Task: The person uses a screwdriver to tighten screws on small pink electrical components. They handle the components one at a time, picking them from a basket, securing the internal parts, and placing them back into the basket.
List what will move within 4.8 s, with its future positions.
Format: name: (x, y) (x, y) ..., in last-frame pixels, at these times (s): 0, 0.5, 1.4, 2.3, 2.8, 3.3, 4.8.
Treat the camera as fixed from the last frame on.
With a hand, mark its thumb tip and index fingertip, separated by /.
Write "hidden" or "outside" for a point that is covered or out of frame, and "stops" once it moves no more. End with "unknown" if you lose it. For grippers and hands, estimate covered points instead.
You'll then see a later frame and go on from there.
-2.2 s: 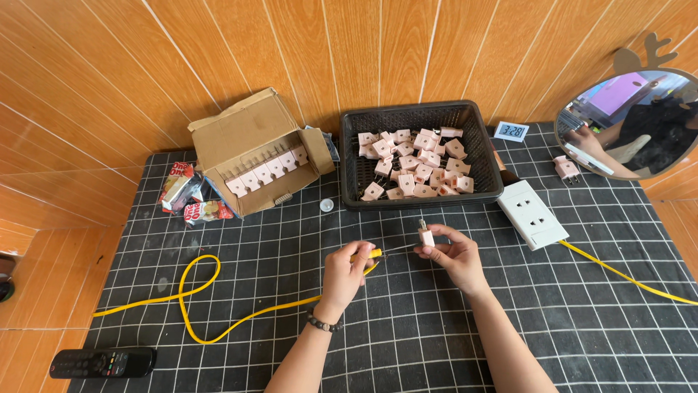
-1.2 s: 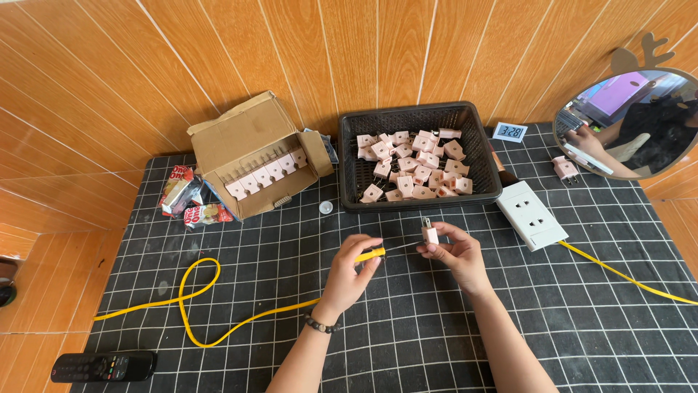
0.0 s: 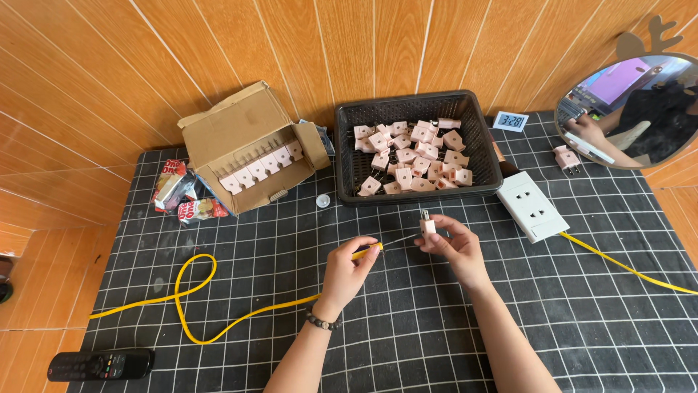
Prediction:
yellow-handled screwdriver: (380, 246) (382, 246) (381, 248) (373, 243) (371, 241) (372, 241) (358, 235)
pink plug casing half: (430, 227) (430, 226) (428, 229) (425, 234) (463, 225) (418, 240) (396, 247)
pink plug casing half: (424, 227) (424, 226) (421, 229) (399, 231) (399, 231) (399, 231) (382, 229)
metal plug prong: (425, 214) (424, 216) (424, 217) (409, 225) (409, 225) (409, 225) (403, 219)
left hand: (379, 246)/(378, 241) (382, 247)/(380, 242) (382, 252)/(378, 244) (373, 246)/(370, 239) (371, 244)/(369, 238) (372, 244)/(370, 238) (358, 238)/(356, 234)
right hand: (430, 234)/(429, 217) (426, 235)/(432, 217) (420, 237)/(430, 221) (424, 237)/(426, 221) (465, 218)/(472, 209) (422, 240)/(428, 232) (399, 260)/(391, 236)

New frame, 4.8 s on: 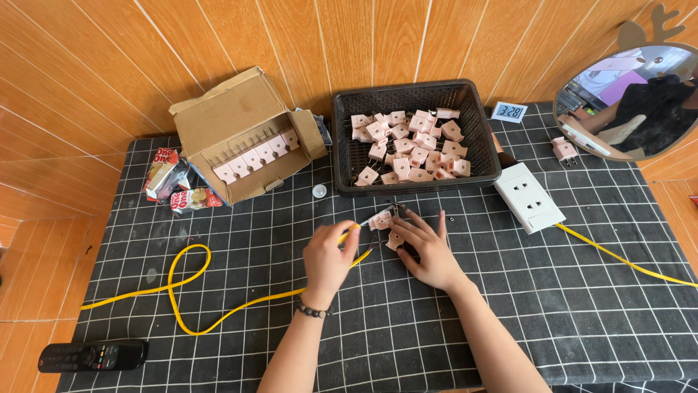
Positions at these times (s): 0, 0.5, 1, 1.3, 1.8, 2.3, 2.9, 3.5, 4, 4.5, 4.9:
yellow-handled screwdriver: (357, 227) (346, 225) (348, 226) (349, 225) (368, 231) (377, 236) stops
metal plug prong: (401, 211) (402, 208) (402, 208) (405, 217) (420, 220) (428, 222) (428, 225) stops
left hand: (356, 230)/(354, 225) (346, 228)/(341, 222) (348, 229)/(342, 222) (348, 229)/(343, 222) (369, 236)/(367, 225) (376, 242)/(376, 234) (376, 245)/(380, 235) (366, 242)/(376, 234) (380, 245)/(381, 231) (373, 240)/(378, 232) (373, 241)/(379, 233)
right hand: (397, 252)/(389, 228) (401, 240)/(398, 221) (404, 237)/(399, 225) (411, 238)/(403, 228) (422, 230)/(429, 218) (439, 222)/(437, 212) (437, 225)/(432, 215) (428, 227)/(425, 222) stops

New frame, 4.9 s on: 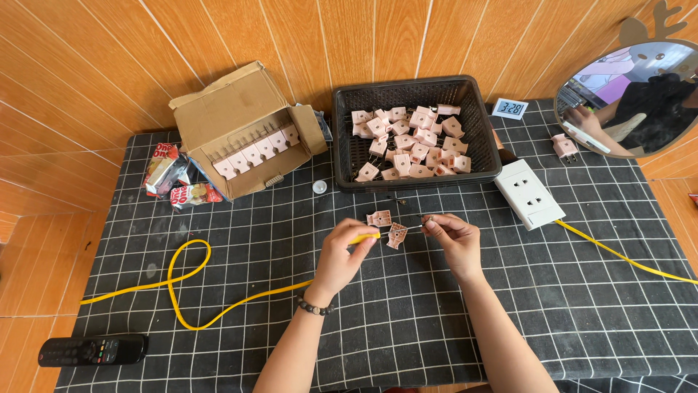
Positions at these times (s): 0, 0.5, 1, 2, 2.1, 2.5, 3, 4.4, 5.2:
yellow-handled screwdriver: (376, 235) (376, 235) (358, 230) (355, 228) (355, 228) (356, 229) (356, 230) (375, 233) (375, 237)
metal plug prong: (401, 201) (401, 201) (401, 201) (401, 201) (401, 201) (398, 209) (409, 215) (425, 224) (425, 225)
left hand: (372, 237)/(378, 230) (373, 233)/(376, 231) (345, 220)/(354, 223) (344, 221)/(352, 223) (344, 221)/(352, 223) (345, 221)/(352, 223) (345, 222)/(353, 225) (367, 240)/(379, 236) (370, 234)/(374, 229)
right hand: (427, 222)/(426, 217) (427, 222)/(426, 217) (420, 225)/(423, 222) (391, 235)/(398, 213) (395, 233)/(401, 217) (395, 230)/(400, 219) (408, 228)/(409, 223) (429, 219)/(427, 217) (426, 222)/(425, 219)

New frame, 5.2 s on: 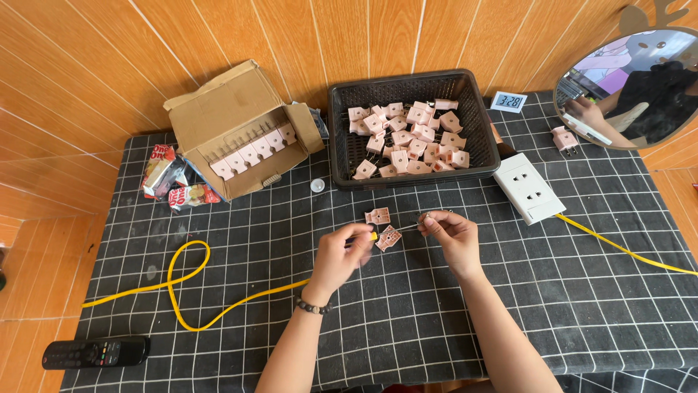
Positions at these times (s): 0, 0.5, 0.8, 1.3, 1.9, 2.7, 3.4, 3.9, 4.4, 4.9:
yellow-handled screwdriver: (373, 236) (373, 234) (373, 232) (367, 236) (319, 225) stops
metal plug prong: (423, 223) (423, 222) (425, 222) (420, 222) (417, 225) (415, 227) (409, 228) (405, 231) (404, 229) (410, 228)
yellow cable: (195, 330) (195, 330) (195, 330) (195, 330) (195, 330) (198, 326) (214, 311) stops
left hand: (368, 232)/(372, 228) (368, 236)/(377, 229) (369, 235)/(377, 224) (360, 227)/(366, 229) (352, 226)/(356, 219) (365, 248)/(361, 231) (384, 252)/(398, 238) (382, 246)/(393, 234) (380, 245)/(391, 232) (363, 233)/(367, 223)
right hand: (425, 219)/(424, 216) (426, 218)/(425, 216) (428, 218)/(426, 215) (422, 220)/(421, 217) (419, 221)/(418, 217) (418, 221)/(416, 219) (412, 226)/(412, 222) (406, 234)/(408, 226) (407, 230)/(406, 226) (410, 226)/(409, 224)

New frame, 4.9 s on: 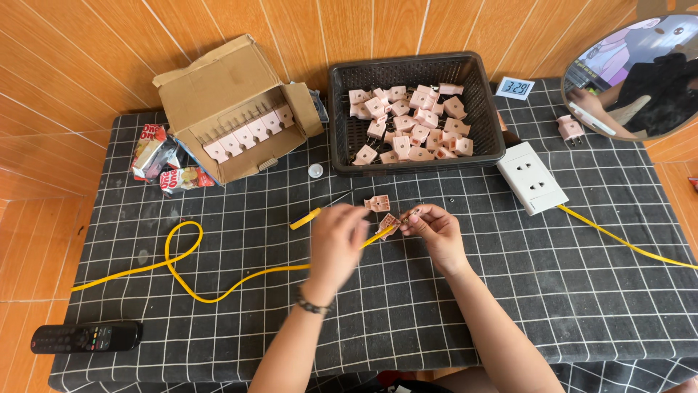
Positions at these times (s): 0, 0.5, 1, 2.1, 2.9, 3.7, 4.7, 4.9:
yellow-handled screwdriver: (317, 212) (344, 210) (357, 223) (356, 227) (352, 224) (356, 226) stops
left hand: (363, 221)/(367, 211) (326, 210)/(336, 203) (351, 222)/(351, 225) (352, 218)/(352, 226) (345, 212)/(349, 224) (349, 219)/(351, 223) (349, 220)/(350, 208) (357, 226)/(367, 220)

